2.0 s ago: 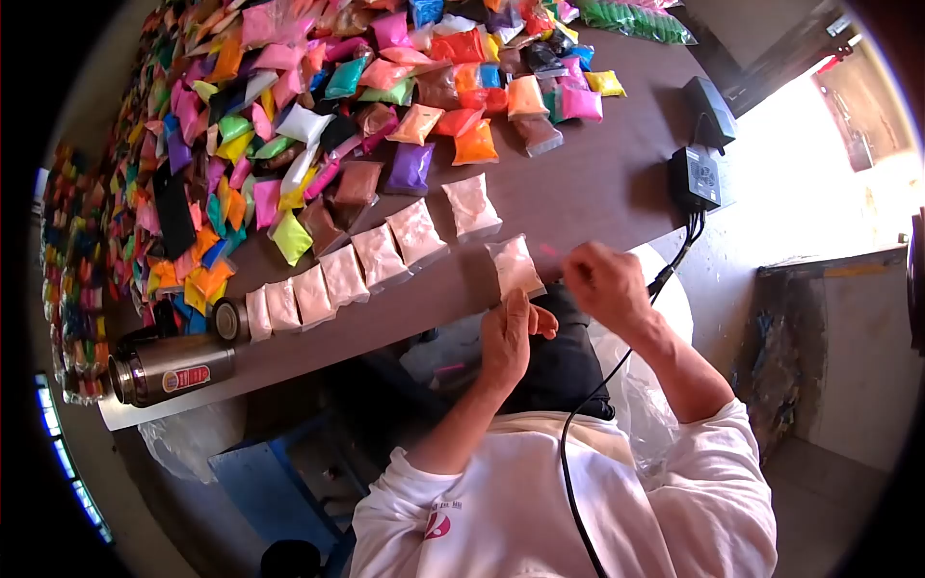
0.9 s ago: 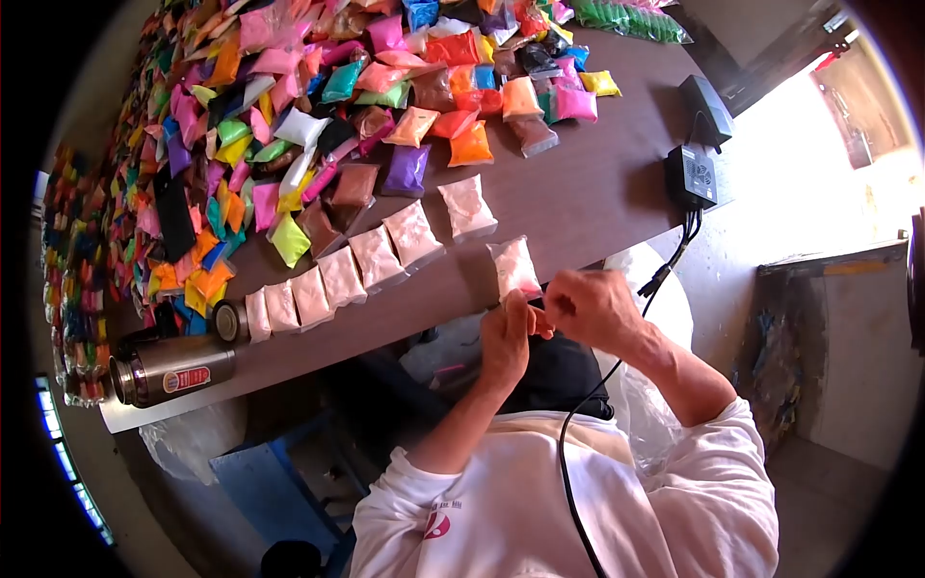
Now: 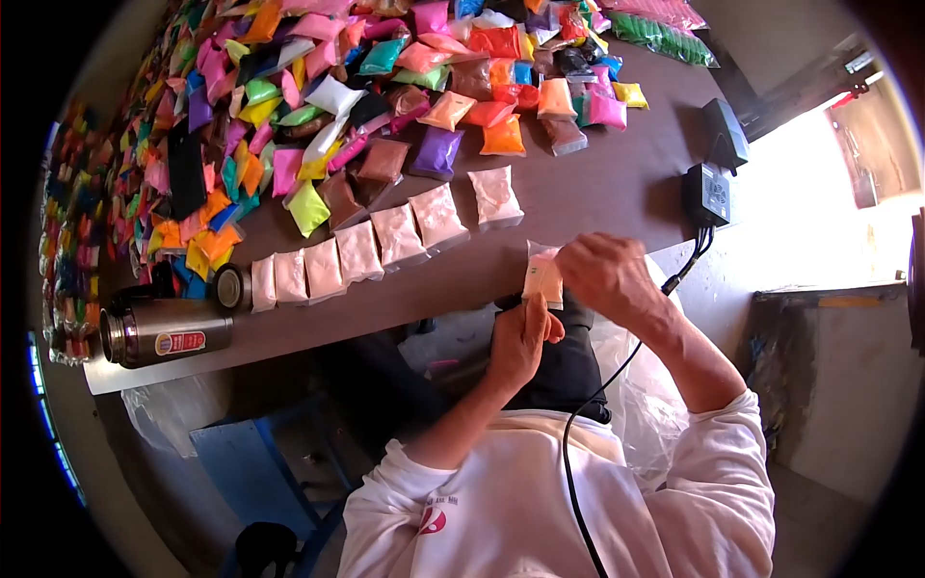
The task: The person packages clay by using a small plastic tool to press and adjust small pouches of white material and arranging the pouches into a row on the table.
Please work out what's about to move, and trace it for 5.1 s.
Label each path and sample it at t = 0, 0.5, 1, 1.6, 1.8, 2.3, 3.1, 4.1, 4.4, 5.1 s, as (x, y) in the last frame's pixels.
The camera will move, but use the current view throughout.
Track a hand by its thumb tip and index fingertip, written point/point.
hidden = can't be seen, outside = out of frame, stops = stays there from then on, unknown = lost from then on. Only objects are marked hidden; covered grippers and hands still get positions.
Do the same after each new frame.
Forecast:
small pink plastic tool: (545, 256) (544, 281) (545, 260) (535, 279) (566, 243) (550, 245) (557, 241) (552, 257) (559, 246) (600, 237)
right hand: (574, 269)/(580, 267) (568, 295)/(579, 298) (560, 268)/(564, 262) (562, 292)/(560, 281) (591, 260)/(589, 251) (575, 260)/(580, 258) (578, 248)/(587, 251) (576, 259)/(583, 263) (585, 248)/(587, 247) (617, 252)/(620, 253)

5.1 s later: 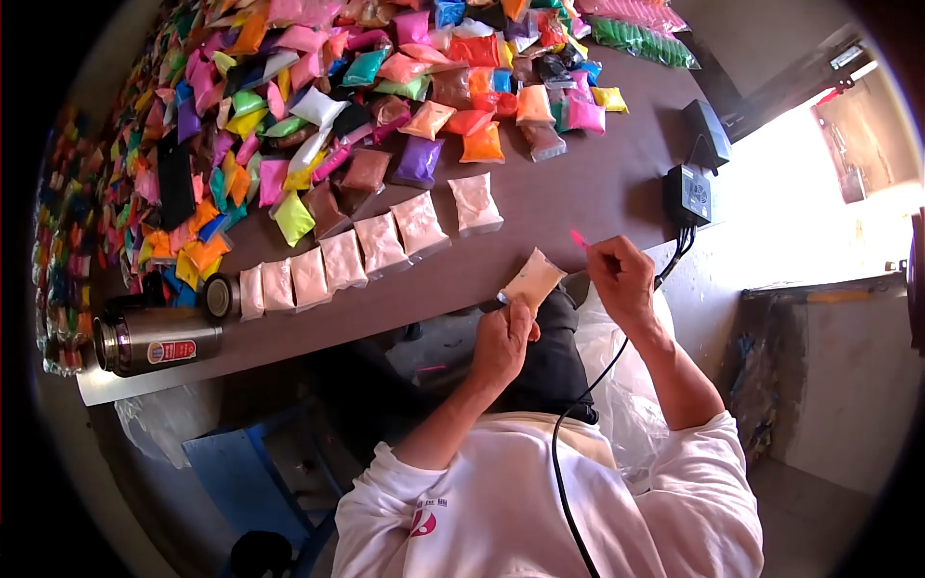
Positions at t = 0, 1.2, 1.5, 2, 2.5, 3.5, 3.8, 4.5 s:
pale clay pouch: (533, 280) (553, 235) (546, 241) (519, 287) stops
small pink plastic tool: (580, 240) (563, 260) (551, 225) (564, 238) (552, 288) (553, 275) (562, 258) (557, 254)
left hand: (524, 297)/(532, 333) (520, 284)/(511, 324) (521, 284)/(521, 325) (510, 283)/(536, 304) (511, 281)/(517, 320) (508, 283)/(506, 324) (505, 280)/(504, 326) (502, 280)/(500, 326)
right hand: (597, 255)/(599, 256) (578, 274)/(582, 269) (574, 229)/(577, 222) (567, 255)/(568, 250) (565, 293)/(568, 291) (567, 283)/(571, 284) (576, 272)/(581, 273) (568, 282)/(571, 281)

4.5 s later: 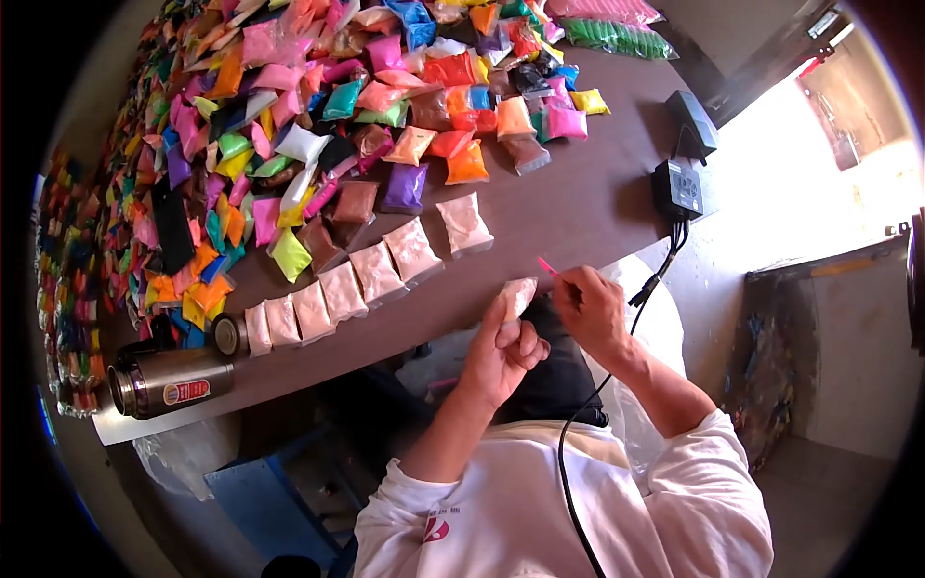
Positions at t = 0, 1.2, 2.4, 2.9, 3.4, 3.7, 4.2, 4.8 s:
small pink plastic tool: (548, 267) (535, 271) (524, 295) (530, 303) (537, 301) (544, 279) (561, 263) (590, 245)
left hand: (496, 297)/(499, 342) (494, 299)/(493, 348) (501, 311)/(522, 318) (532, 317)/(538, 340) (535, 317)/(534, 337) (540, 317)/(533, 332) stops
right hand: (562, 293)/(565, 292) (551, 290)/(556, 292) (529, 308)/(533, 303) (551, 309)/(554, 307) (558, 307)/(563, 312) (563, 287)/(572, 291) (578, 273)/(583, 277) (602, 265)/(604, 265)

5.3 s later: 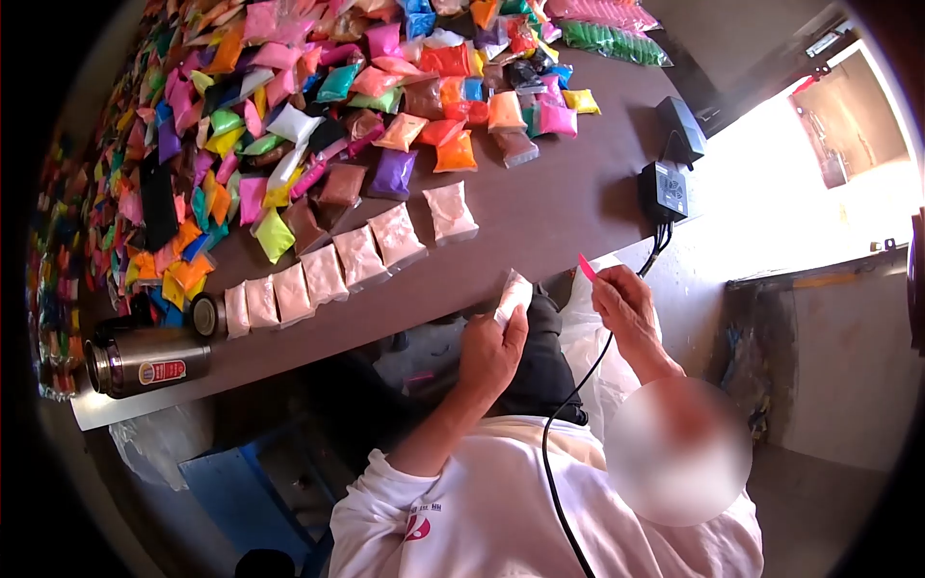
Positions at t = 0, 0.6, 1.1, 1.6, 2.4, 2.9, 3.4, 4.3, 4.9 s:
small pink plastic tool: (587, 269) (515, 301) (531, 279) (514, 294) (515, 276) (537, 252) (539, 268) (523, 297) (516, 302)
left hand: (522, 308)/(514, 324) (520, 308)/(515, 322) (520, 312)/(508, 324) (520, 310)/(513, 319) (529, 322)/(517, 328) (511, 309)/(529, 337) (512, 299)/(523, 328) stops
right hand: (597, 284)/(598, 285) (542, 313)/(545, 313) (549, 290)/(548, 287) (536, 304)/(543, 308) (521, 289)/(525, 288) (538, 273)/(526, 267) (543, 279)/(547, 277) (526, 297)/(518, 290) (523, 299)/(512, 294)

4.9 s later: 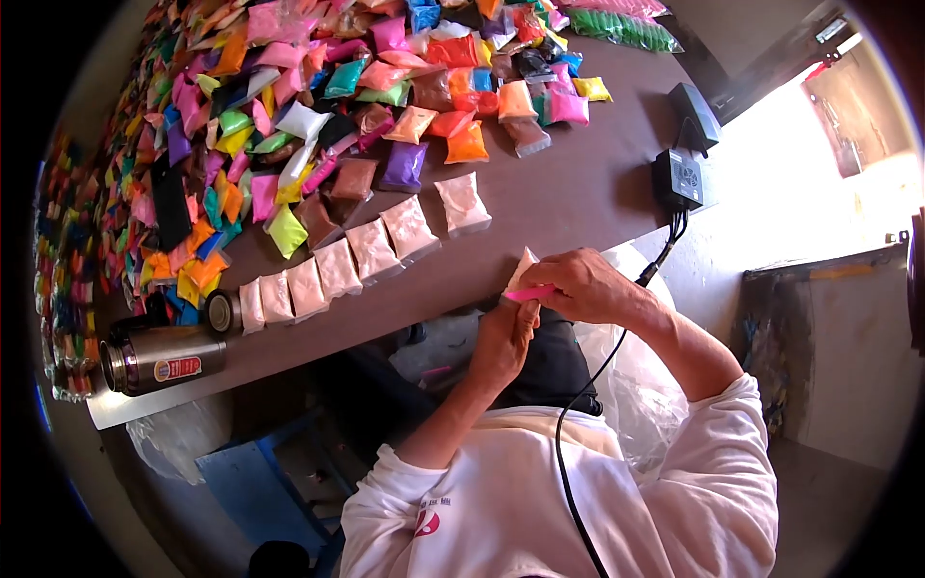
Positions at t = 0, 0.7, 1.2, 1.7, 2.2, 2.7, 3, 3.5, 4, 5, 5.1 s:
pale clay pouch: (522, 276) (525, 269) (523, 273) (497, 283) (500, 283) (498, 286) (496, 294) (506, 300) (513, 314) (499, 326) (501, 326)
small pink plastic tool: (529, 293) (561, 266) (578, 233) (520, 261) (549, 249) (501, 270) (542, 257) (536, 277) (543, 284) (518, 302) (519, 300)
left hand: (537, 299)/(534, 320) (527, 283)/(536, 319) (524, 288)/(531, 320) (497, 300)/(512, 327) (498, 302)/(507, 338) (502, 303)/(512, 334) (494, 314)/(505, 346) (508, 321)/(517, 353) (522, 335)/(527, 362) (503, 346)/(512, 371) (507, 345)/(517, 372)
right hand: (536, 290)/(525, 285) (577, 276)/(583, 277) (589, 240)/(597, 250) (544, 271)/(550, 273) (566, 261)/(572, 264) (523, 267)/(535, 274) (558, 270)/(558, 271) (529, 286)/(512, 300) (536, 293)/(519, 302) (507, 316)/(497, 321) (506, 312)/(496, 322)

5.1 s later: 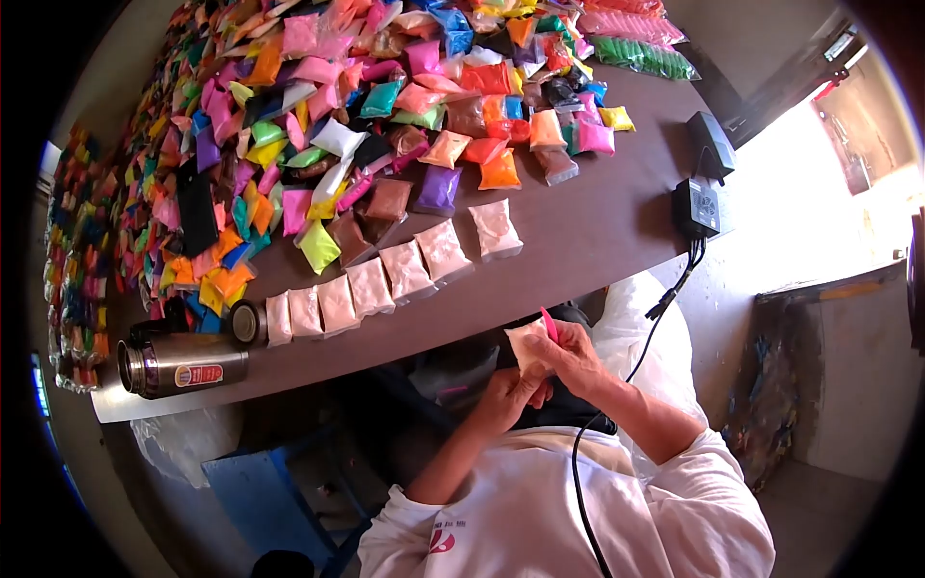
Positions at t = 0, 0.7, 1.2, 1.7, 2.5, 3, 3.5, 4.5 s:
right hand: (538, 335)/(526, 344) (533, 343)/(530, 362) (532, 348)/(525, 361) (541, 343)/(538, 359) (528, 343)/(519, 343) (543, 340)/(528, 352) (550, 338)/(534, 351) (539, 336)/(531, 340)

